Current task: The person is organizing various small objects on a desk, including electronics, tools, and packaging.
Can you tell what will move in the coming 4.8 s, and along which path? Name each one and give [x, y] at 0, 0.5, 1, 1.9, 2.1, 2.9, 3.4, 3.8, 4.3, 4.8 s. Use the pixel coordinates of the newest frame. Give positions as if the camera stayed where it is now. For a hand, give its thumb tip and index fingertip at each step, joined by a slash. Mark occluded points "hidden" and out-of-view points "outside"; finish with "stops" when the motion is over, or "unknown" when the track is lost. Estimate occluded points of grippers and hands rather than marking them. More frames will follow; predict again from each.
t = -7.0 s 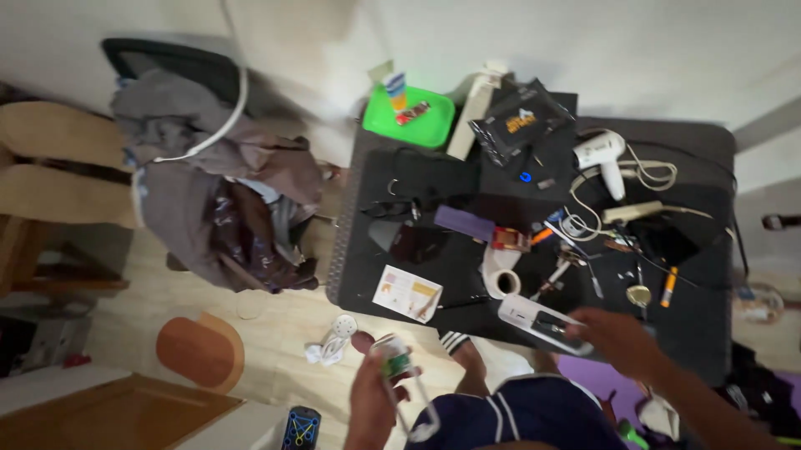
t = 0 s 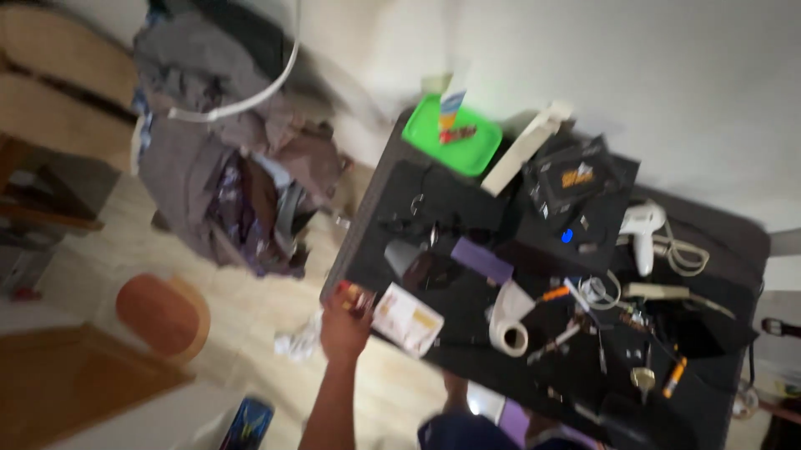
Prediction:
translucent purple plastic case: [482, 260] [482, 260] [497, 269] [695, 279] [712, 287] [496, 308] [336, 356] [333, 371] [363, 349] [394, 324]
small red box: [352, 297] [368, 279] stops
small black tool: hidden hidden hidden [455, 278] [455, 278] [455, 278] [455, 278] [454, 267] [453, 254] [446, 274]
left hand: [370, 310]/[335, 285] [487, 298]/[482, 276] [493, 273]/[494, 253] [720, 289]/[745, 299] [732, 296]/[748, 311] [475, 321]/[480, 305] [300, 362]/[312, 348] [295, 371]/[309, 360] unknown

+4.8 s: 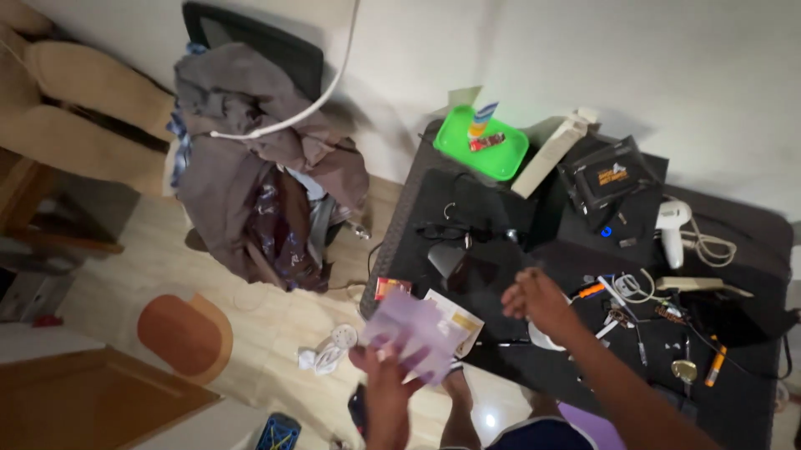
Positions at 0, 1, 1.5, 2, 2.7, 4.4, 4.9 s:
translucent purple plastic case: [412, 336] [463, 315] hidden hidden [654, 309] hidden hidden
small black tool: [458, 280] [452, 335] hidden hidden [635, 326] hidden hidden
left hand: [388, 350]/[388, 336] [441, 319]/[436, 301] unknown
right hand: [519, 277]/[510, 285] [676, 390]/[675, 388] [675, 317]/[671, 305] [634, 341]/[638, 337] [711, 319]/[692, 310] [666, 324]/[664, 302] [660, 303]/[657, 292]

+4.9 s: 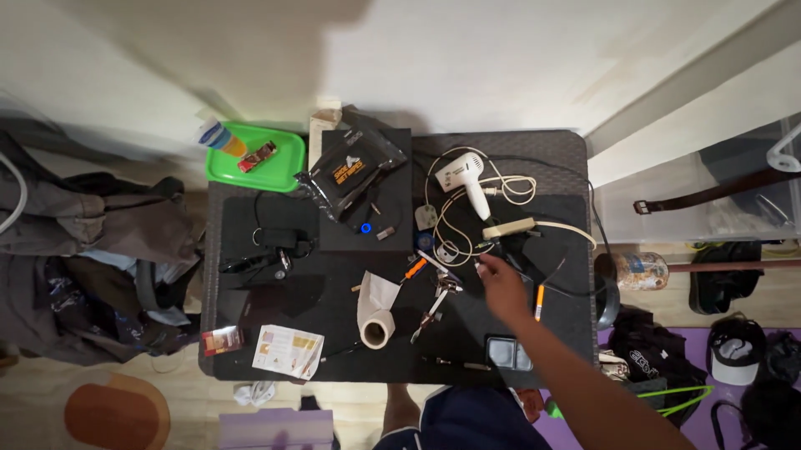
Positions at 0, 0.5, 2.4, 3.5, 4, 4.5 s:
translucent purple plastic case: hidden [321, 395] [366, 349] hidden hidden [267, 427]
orange-handled screwdriver: [414, 269] [414, 269] [414, 269] [417, 291] [410, 260] [423, 272]
small white tool piece: [479, 265] [440, 298] [353, 357] hidden hidden hidden
right hand: [481, 271]/[481, 259] [446, 294]/[434, 286] [421, 293]/[428, 286] [430, 295]/[425, 284] [409, 262]/[411, 250] [409, 276]/[418, 277]

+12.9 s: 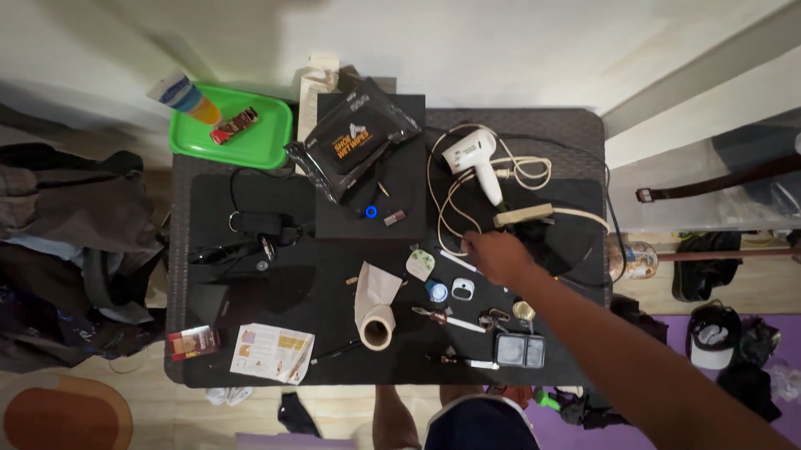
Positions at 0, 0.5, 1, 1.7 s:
translucent purple plastic case: hidden hidden [348, 376] [344, 357]
right hand: [466, 250]/[467, 246] [465, 254]/[465, 248] [477, 267]/[477, 263] [334, 382]/[337, 362]

